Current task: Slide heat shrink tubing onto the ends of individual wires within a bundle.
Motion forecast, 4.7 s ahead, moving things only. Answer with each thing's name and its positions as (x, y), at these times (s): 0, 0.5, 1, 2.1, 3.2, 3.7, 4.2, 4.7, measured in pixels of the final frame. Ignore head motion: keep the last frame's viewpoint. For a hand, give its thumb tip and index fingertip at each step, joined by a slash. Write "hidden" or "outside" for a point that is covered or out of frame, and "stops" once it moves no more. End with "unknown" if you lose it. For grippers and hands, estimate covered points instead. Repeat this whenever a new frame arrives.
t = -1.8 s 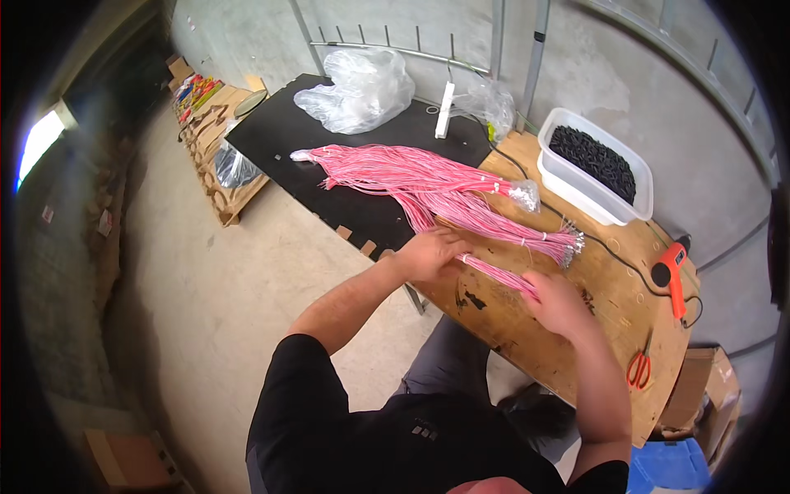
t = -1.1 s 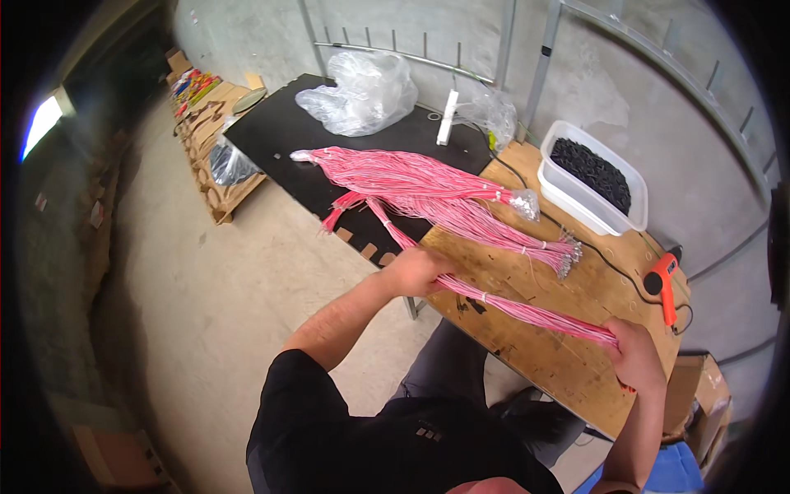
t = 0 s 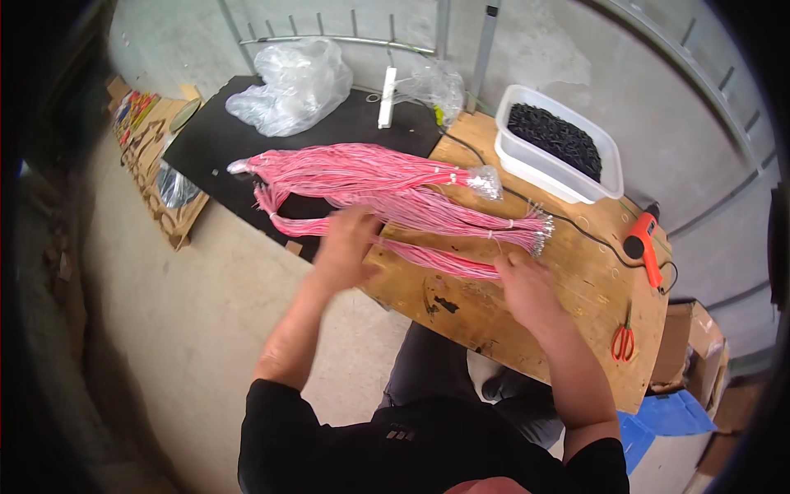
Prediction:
pink wire bundle with black-sleeved ends: (380, 242) (369, 247) (372, 193) stops
pink wire bundle with metal terminals: (420, 220) (420, 220) (420, 220) (435, 230) (436, 262) (438, 265) (433, 252) (430, 253)
left hand: (378, 268)/(379, 216) (428, 182)/(439, 195) (364, 150)/(329, 143) (489, 251)/(494, 236) (504, 296)/(515, 278) (510, 297)/(521, 282) (503, 296)/(508, 279) (483, 289)/(488, 273)
right hand: (509, 280)/(504, 269) (500, 274)/(489, 258) (492, 328)/(494, 310) (493, 325)/(495, 313) (526, 303)/(530, 296) (516, 311)/(518, 313) (523, 302)/(529, 309) (528, 305)/(532, 312)

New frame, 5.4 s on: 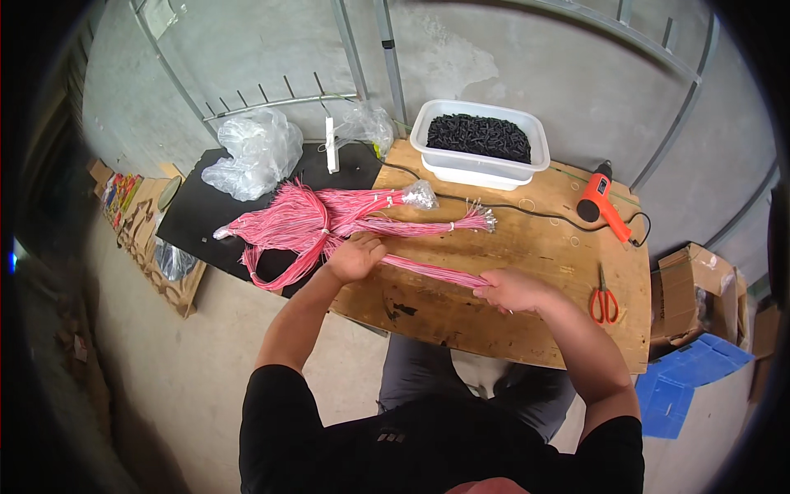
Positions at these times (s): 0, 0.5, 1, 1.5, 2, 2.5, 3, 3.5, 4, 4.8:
pink wire bundle with metal terminals: (390, 261) (380, 261) (409, 251) (411, 258) (404, 267) stops
left hand: (381, 259)/(383, 250) (482, 273)/(483, 258) (516, 267)/(513, 253) (511, 241)/(515, 257) (510, 246)/(514, 260) (510, 256)/(510, 259) (511, 263)/(513, 265) (514, 257)/(515, 265) (516, 263)/(513, 267) (510, 249)/(515, 263)
right hand: (476, 291)/(487, 296) (501, 265)/(496, 260) (527, 222)/(533, 239) (513, 261)/(523, 249) (529, 258)/(535, 259) (515, 264)/(521, 262) (531, 260)/(537, 261) (525, 254)/(531, 248) (524, 258)/(528, 253) (537, 260)/(542, 253)

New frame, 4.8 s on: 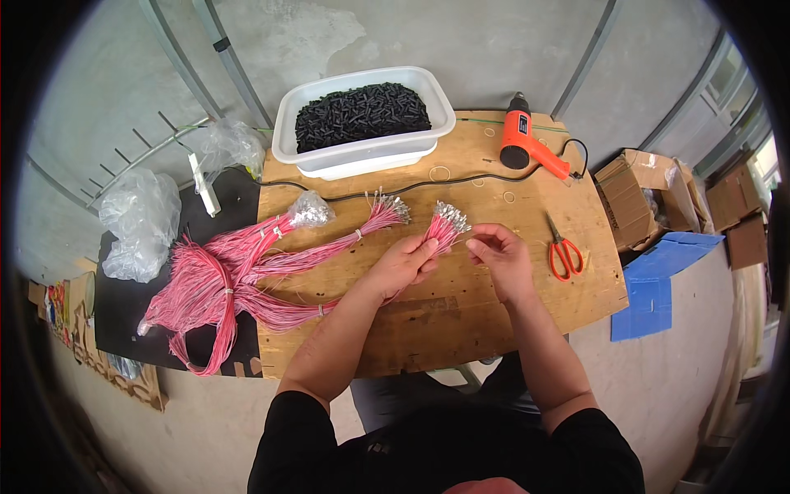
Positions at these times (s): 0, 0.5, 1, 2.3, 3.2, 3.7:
handful of black heat shrink tubes: hidden hidden hidden (356, 112) (397, 82) (395, 92)
left hand: (436, 240)/(447, 252) (453, 275)/(455, 263) (454, 268)/(442, 262) (462, 243)/(463, 246) stops
right hand: (472, 240)/(475, 230) (442, 253)/(464, 209) (470, 213)/(464, 240) (356, 125)/(357, 117) (389, 67)/(380, 76) (390, 71)/(376, 76)

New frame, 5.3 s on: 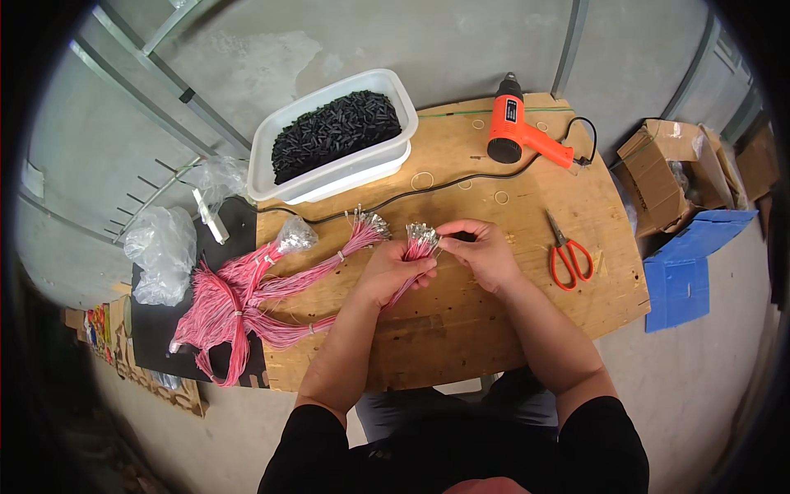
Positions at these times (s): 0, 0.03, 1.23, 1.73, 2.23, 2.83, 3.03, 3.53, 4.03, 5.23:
handful of black heat shrink tubes: (462, 236) (463, 236) (461, 257) (475, 247) (486, 243) (475, 244) (473, 244) (477, 244) stops
right hand: (444, 240)/(442, 230) (445, 240)/(443, 231) (448, 239)/(445, 242) (467, 227)/(457, 226) (477, 219)/(469, 221) (453, 247)/(449, 239) (451, 248)/(447, 240) (452, 247)/(451, 238) stops

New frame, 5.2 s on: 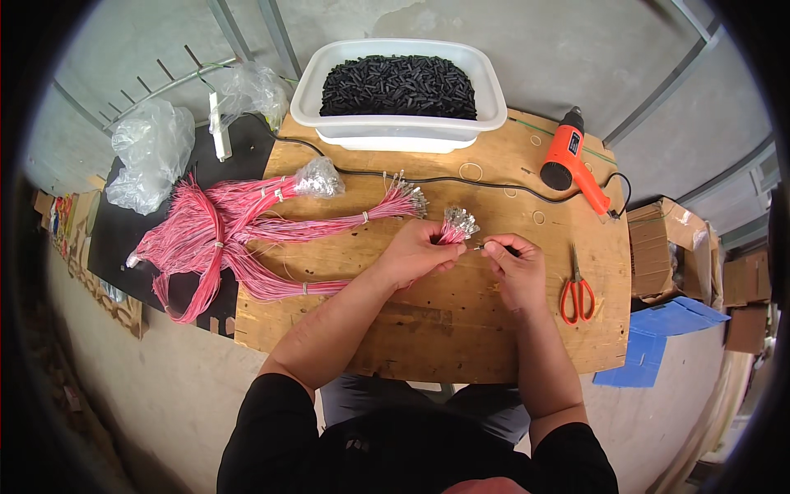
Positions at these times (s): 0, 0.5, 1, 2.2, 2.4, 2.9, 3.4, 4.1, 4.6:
handful of black heat shrink tubes: (512, 252) (510, 251) (496, 267) (512, 259) (503, 265) (514, 265) (504, 270) hidden hidden
black heat shrink tube: (480, 247) (479, 250) (478, 252) (483, 278) stops
right hand: (490, 244)/(488, 239) (490, 244)/(487, 240) (492, 243)/(482, 245) (506, 237)/(496, 236) (497, 242)/(487, 240) (499, 267)/(500, 264) (497, 277)/(495, 271) (510, 242)/(509, 252) (499, 276)/(499, 269)

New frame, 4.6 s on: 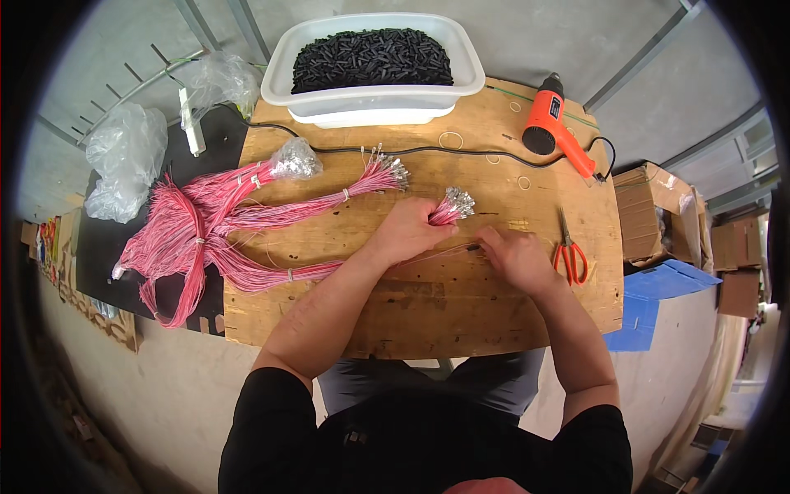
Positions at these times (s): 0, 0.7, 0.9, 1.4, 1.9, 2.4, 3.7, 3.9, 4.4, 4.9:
left hand: (454, 231)/(438, 228) (454, 218)/(452, 218) (449, 215)/(446, 215) (448, 214)/(444, 218) (446, 216)/(442, 214) (447, 214)/(441, 217) (448, 217)/(445, 217) stops
right hand: (488, 245)/(487, 238) (477, 223)/(472, 213) (473, 214)/(475, 205) (508, 190)/(494, 189) (492, 199)/(484, 190) (499, 194)/(487, 196) (469, 219)/(466, 208) stops

